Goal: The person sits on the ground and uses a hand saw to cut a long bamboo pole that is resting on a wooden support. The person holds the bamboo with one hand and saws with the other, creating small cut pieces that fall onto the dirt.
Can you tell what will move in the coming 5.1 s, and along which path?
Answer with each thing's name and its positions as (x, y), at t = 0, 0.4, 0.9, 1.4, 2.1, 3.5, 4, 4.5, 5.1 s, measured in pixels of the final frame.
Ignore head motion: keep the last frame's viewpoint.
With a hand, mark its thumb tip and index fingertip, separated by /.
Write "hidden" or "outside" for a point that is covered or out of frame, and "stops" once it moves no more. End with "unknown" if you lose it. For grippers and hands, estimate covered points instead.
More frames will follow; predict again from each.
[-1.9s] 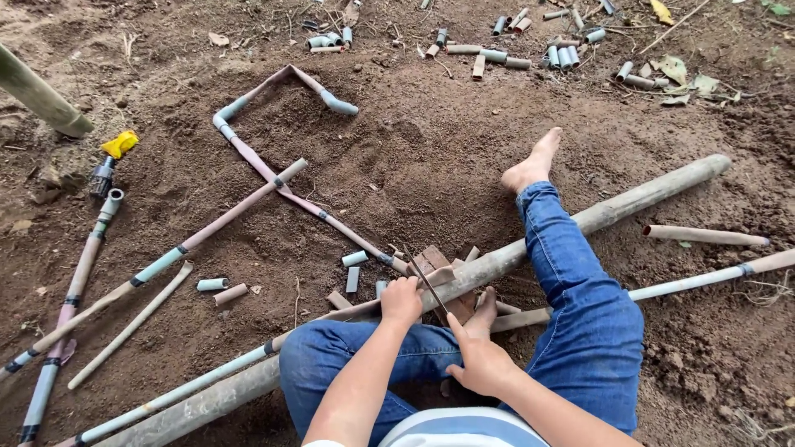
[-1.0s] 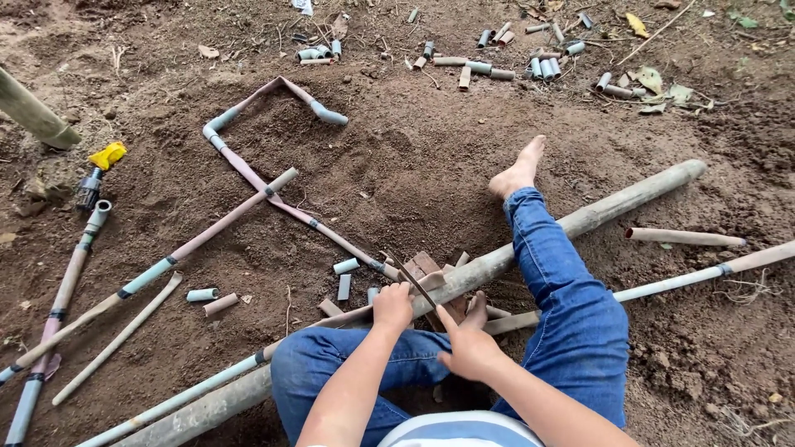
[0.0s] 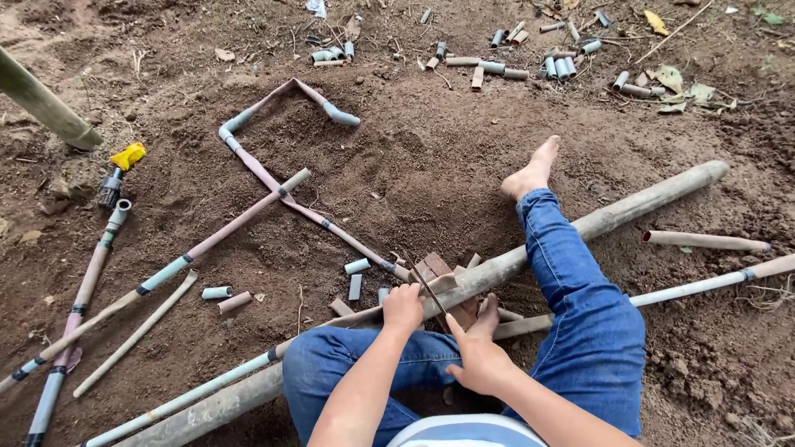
right hand: (452, 368)/(454, 314) (450, 351)/(450, 301) (458, 370)/(458, 314) (463, 384)/(462, 320) (461, 373)/(461, 316) (449, 365)/(448, 312) (452, 359)/(450, 309) (460, 371)/(459, 322) (468, 369)/(465, 314)

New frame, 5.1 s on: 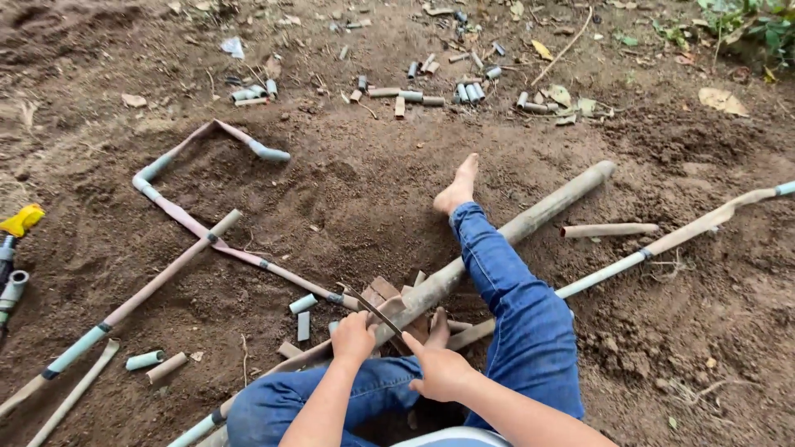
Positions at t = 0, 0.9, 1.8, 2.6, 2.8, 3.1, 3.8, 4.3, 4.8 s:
thin hand saw blade: (378, 313) (375, 322) (366, 309) (381, 323) (382, 323) (371, 312) (366, 312) (358, 306) (357, 301)
right hand: (418, 386)/(409, 331) (411, 400)/(404, 341) (393, 367)/(387, 321) (400, 384)/(400, 335) (414, 395)/(407, 341) (394, 375)/(393, 327) (391, 382)/(388, 329) (383, 375)/(383, 328) (381, 366)/(382, 316)

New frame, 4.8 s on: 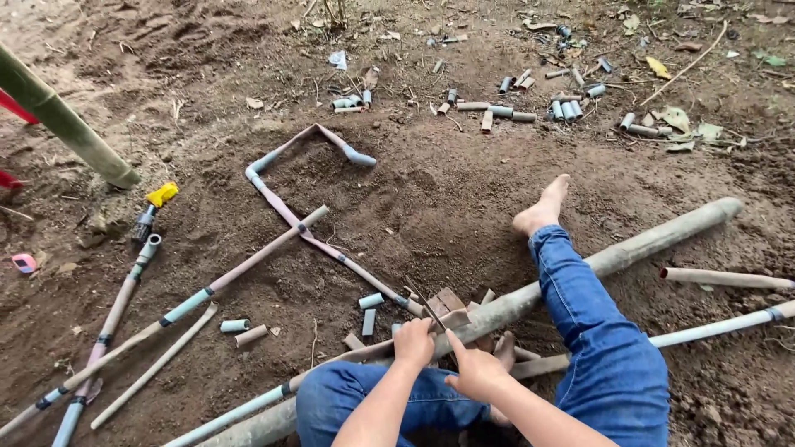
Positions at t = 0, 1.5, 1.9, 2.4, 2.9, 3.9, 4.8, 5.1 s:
thin hand saw blade: (430, 312) (443, 332) (441, 323) (439, 317) (448, 328) (438, 328) stops
right hand: (448, 381)/(454, 331) (476, 426)/(470, 363) (464, 401)/(465, 343) (462, 390)/(464, 338) (475, 410)/(475, 352) (464, 407)/(462, 349) (471, 414)/(465, 354) (469, 415)/(463, 354)

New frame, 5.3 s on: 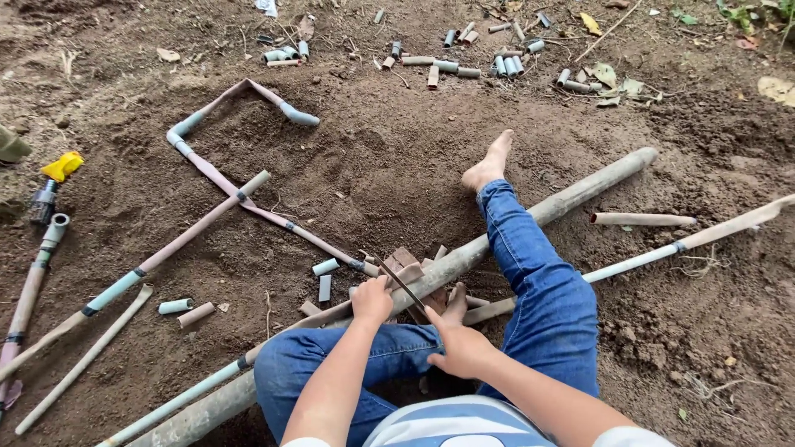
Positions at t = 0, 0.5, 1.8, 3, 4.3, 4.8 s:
thin hand saw blade: (402, 287) (399, 288) (393, 277) (395, 281) (414, 264) (406, 274)
right hand: (434, 359)/(430, 307) (426, 364)/(426, 317) (422, 340)/(424, 296) (422, 349)/(423, 303) (449, 331)/(447, 301) (444, 330)/(437, 296)

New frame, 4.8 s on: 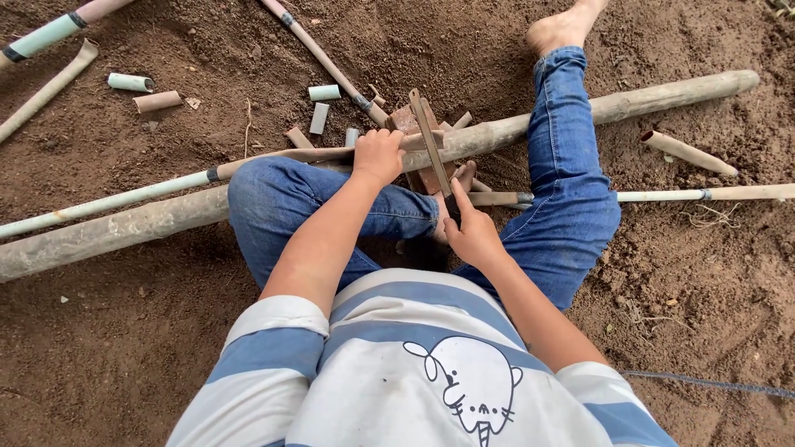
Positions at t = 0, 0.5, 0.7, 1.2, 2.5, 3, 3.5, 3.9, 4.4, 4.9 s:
thin hand saw blade: (430, 143) (416, 148) (409, 136) (410, 138) (398, 147) (398, 150) stops
left hand: (403, 152)/(396, 144) (403, 152)/(396, 144) (401, 151)/(395, 141) (399, 142)/(392, 135) (386, 151)/(379, 146) stops
right hand: (451, 217)/(455, 179) (452, 220)/(446, 187) (446, 206)/(440, 171) (442, 218)/(434, 184) (412, 219)/(417, 176) (409, 222)/(418, 178) (409, 226)/(419, 180) stops

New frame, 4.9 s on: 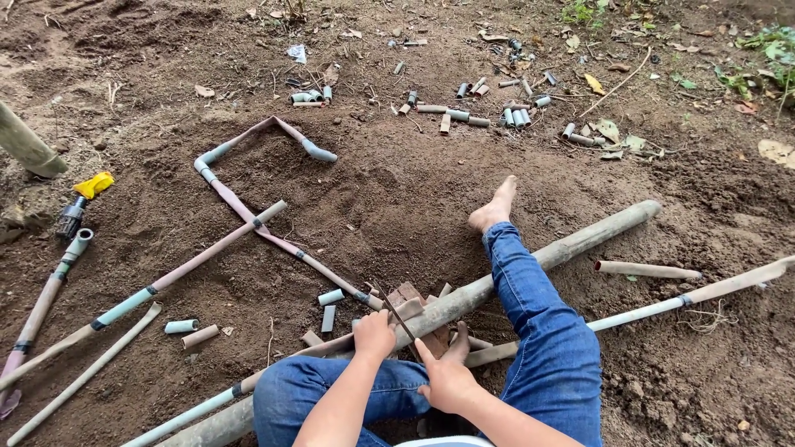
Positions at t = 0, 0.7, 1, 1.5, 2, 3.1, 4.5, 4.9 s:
thin hand saw blade: (399, 319) (400, 319) (398, 315) (399, 316) (403, 317) (396, 305) (385, 301) (394, 312)
right hand: (422, 388)/(421, 338) (428, 398)/(427, 341) (425, 383)/(424, 334) (425, 389)/(427, 335) (427, 388)/(430, 334) (416, 361)/(416, 313) (405, 359)/(406, 319) (411, 377)/(414, 326)

